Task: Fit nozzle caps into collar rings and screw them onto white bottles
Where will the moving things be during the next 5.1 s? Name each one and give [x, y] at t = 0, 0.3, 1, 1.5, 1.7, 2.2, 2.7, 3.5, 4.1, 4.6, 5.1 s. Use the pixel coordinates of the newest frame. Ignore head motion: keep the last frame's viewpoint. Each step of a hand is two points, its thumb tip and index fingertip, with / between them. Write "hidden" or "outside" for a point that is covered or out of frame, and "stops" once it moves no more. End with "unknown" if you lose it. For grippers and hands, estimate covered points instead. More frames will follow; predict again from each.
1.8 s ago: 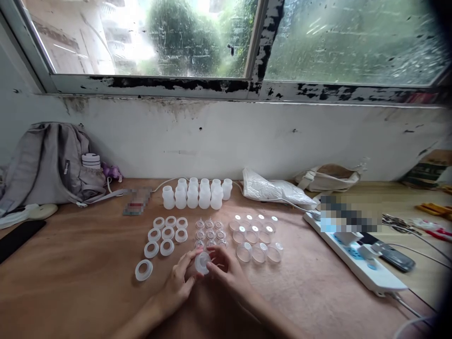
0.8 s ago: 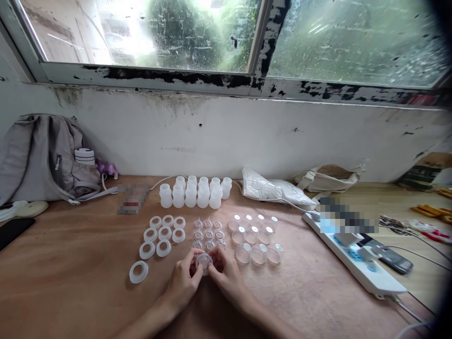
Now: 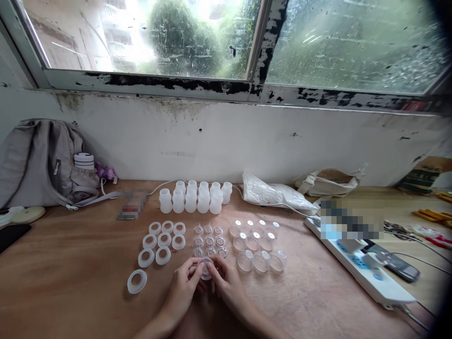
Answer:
white collar ring: [206, 269] [206, 274] [206, 279] [207, 275] [207, 277] [209, 289] [206, 268] stops
clear nozzle teat: [206, 268] [206, 272] [206, 276] [207, 273] [207, 274] [209, 285] [206, 268] stops
left hand: [205, 263]/[208, 263] [204, 265]/[207, 273] [206, 267]/[205, 277] [206, 266]/[207, 272] [207, 266]/[207, 271] [208, 273]/[204, 283] [206, 271]/[206, 264] stops
right hand: [207, 262]/[204, 266] [208, 264]/[206, 273] [207, 268]/[206, 279] [208, 266]/[201, 266] [208, 267]/[204, 272] [206, 274]/[213, 287] [209, 271]/[205, 263] [209, 272]/[205, 267] [208, 273]/[205, 271] [208, 272]/[206, 268] [207, 272]/[206, 274]

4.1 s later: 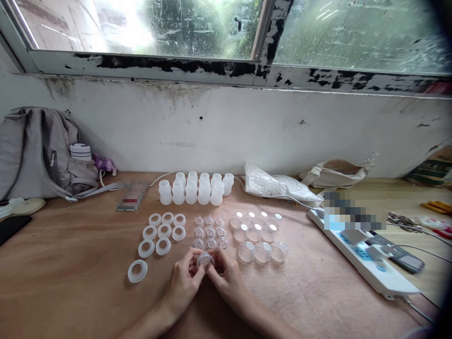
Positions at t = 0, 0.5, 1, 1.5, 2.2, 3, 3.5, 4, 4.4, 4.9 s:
white collar ring: [206, 260] [206, 261] [205, 262] [206, 267] [207, 261] [206, 261] [206, 268] [199, 262] [200, 258] [215, 249]
clear nozzle teat: [206, 262] [206, 262] [205, 263] [206, 264] [207, 263] [206, 263] [206, 265] [208, 260] [207, 260] [224, 247]
left hand: [206, 263]/[206, 259] [206, 262]/[206, 257] [204, 263]/[207, 257] [204, 259]/[206, 261] [205, 266]/[205, 256] [204, 265]/[206, 261] [205, 262]/[206, 266] [207, 257]/[201, 252] [204, 257]/[204, 252] [194, 237]/[194, 230]
right hand: [208, 264]/[205, 262] [208, 263]/[206, 259] [207, 264]/[206, 265] [207, 257]/[209, 265] [210, 267]/[206, 259] [209, 265]/[205, 260] [209, 262]/[209, 270] [215, 255]/[211, 254] [212, 259]/[213, 267] [227, 249]/[227, 256]

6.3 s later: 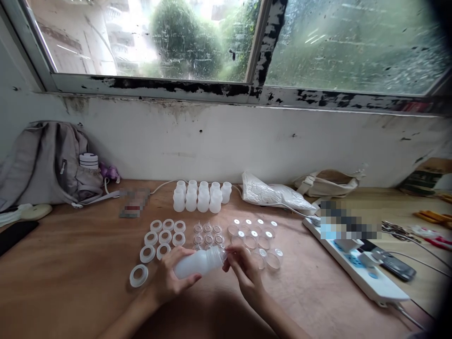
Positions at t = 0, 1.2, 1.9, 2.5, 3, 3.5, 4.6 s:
white collar ring: [216, 256] [214, 266] [212, 264] [216, 261] [228, 269] [220, 249] [212, 254]
clear nozzle teat: [224, 254] [222, 264] [219, 262] [223, 257] [232, 260] [225, 243] [221, 251]
white plastic bottle: [194, 265] [193, 270] [192, 269] [199, 274] [213, 308] [209, 266] [192, 262]
clear dome cap: [243, 257] [243, 257] [243, 257] [243, 257] [243, 257] [243, 257] [224, 251]
left hand: [198, 274]/[197, 256] [199, 280]/[198, 264] [199, 277]/[198, 265] [205, 275]/[201, 273] [208, 309]/[233, 316] [220, 284]/[216, 266] [197, 272]/[199, 250]
right hand: [231, 255]/[227, 253] [225, 254]/[236, 274] [223, 261]/[226, 267] [220, 271]/[216, 253] [222, 268]/[217, 267] [223, 244]/[218, 236] [230, 243]/[230, 255]

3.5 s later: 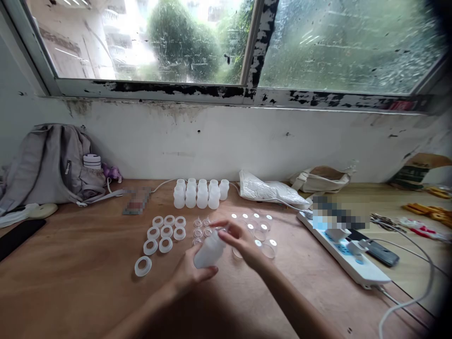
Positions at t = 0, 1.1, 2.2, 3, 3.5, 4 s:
white collar ring: [218, 238] [210, 241] [211, 245] [220, 262] stops
clear nozzle teat: [222, 233] [218, 241] [219, 247] [228, 266] hidden hidden
white plastic bottle: [208, 253] [192, 250] [194, 253] [201, 268] [203, 270] [206, 274]
clear dome cap: [239, 250] [221, 241] [221, 245] [227, 264] stops
left hand: [217, 269]/[214, 255] [197, 261]/[198, 241] [198, 264]/[201, 244] [202, 282]/[208, 257] [204, 286]/[210, 258] [204, 287]/[210, 263]
right hand: [219, 233]/[215, 227] [227, 234]/[227, 245] [226, 240]/[226, 245] [225, 248]/[223, 263] [226, 251]/[224, 266] [223, 253]/[223, 268]

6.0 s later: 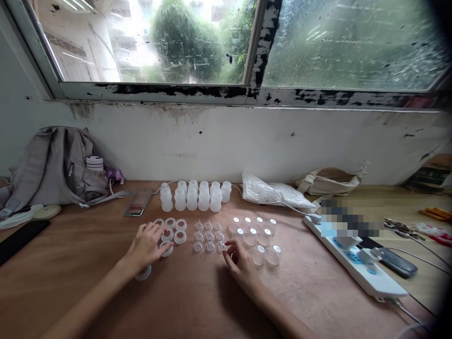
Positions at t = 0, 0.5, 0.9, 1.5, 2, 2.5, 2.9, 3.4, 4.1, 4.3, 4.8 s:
white collar ring: [167, 250] [172, 253] [206, 264] [205, 266] [209, 265] [210, 269] [208, 266] [207, 267] stops
clear nozzle teat: [221, 248] [221, 248] [224, 253] [212, 267] [211, 263] [210, 267] stops
left hand: [171, 240]/[169, 233] [177, 256]/[175, 249] [210, 270]/[206, 253] [209, 276]/[206, 258] [209, 275]/[211, 256] [208, 268]/[212, 262] [207, 273]/[209, 260] [205, 272]/[208, 263] [206, 264]/[206, 269] [207, 266]/[205, 271] [206, 268]/[208, 268]
right hand: [224, 251]/[224, 249] [222, 249]/[221, 244] [222, 255]/[223, 248] [211, 272]/[209, 258] [214, 261]/[214, 256] [211, 263]/[210, 262] [209, 269]/[208, 262] [208, 270]/[207, 267] [207, 263]/[211, 272] [206, 265]/[211, 273] [209, 268]/[210, 271]

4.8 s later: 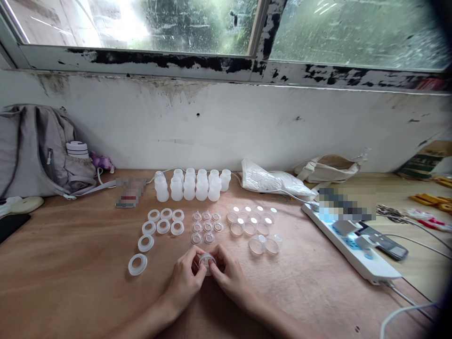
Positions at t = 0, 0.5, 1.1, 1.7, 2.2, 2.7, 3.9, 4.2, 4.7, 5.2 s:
white collar ring: [207, 263] [206, 260] [202, 260] [202, 262] [210, 246] [212, 242] [214, 238] [219, 238] [216, 248] [216, 253]
clear nozzle teat: [207, 262] [206, 251] [210, 258] [208, 265] [216, 253] [217, 250] [222, 242] [226, 238] [224, 245] [223, 249]
white plastic bottle: [176, 189] [176, 189] [176, 189] [176, 189] [176, 189] [178, 192] [203, 257] [197, 249] [194, 258] [195, 262]
left hand: [205, 261]/[208, 261] [202, 260]/[202, 253] [210, 271]/[208, 250] [203, 273]/[201, 259] [197, 231]/[196, 215] [179, 187]/[179, 186] [212, 275]/[208, 247] [202, 263]/[195, 240] [199, 268]/[197, 254] [202, 272]/[198, 260]
right hand: [209, 260]/[210, 264] [208, 268]/[207, 242] [210, 260]/[215, 266] [211, 261]/[215, 275] [218, 254]/[221, 263] [219, 252]/[222, 257] [225, 244]/[225, 245] [232, 239]/[230, 238] [231, 243]/[229, 243] [229, 244]/[228, 248]

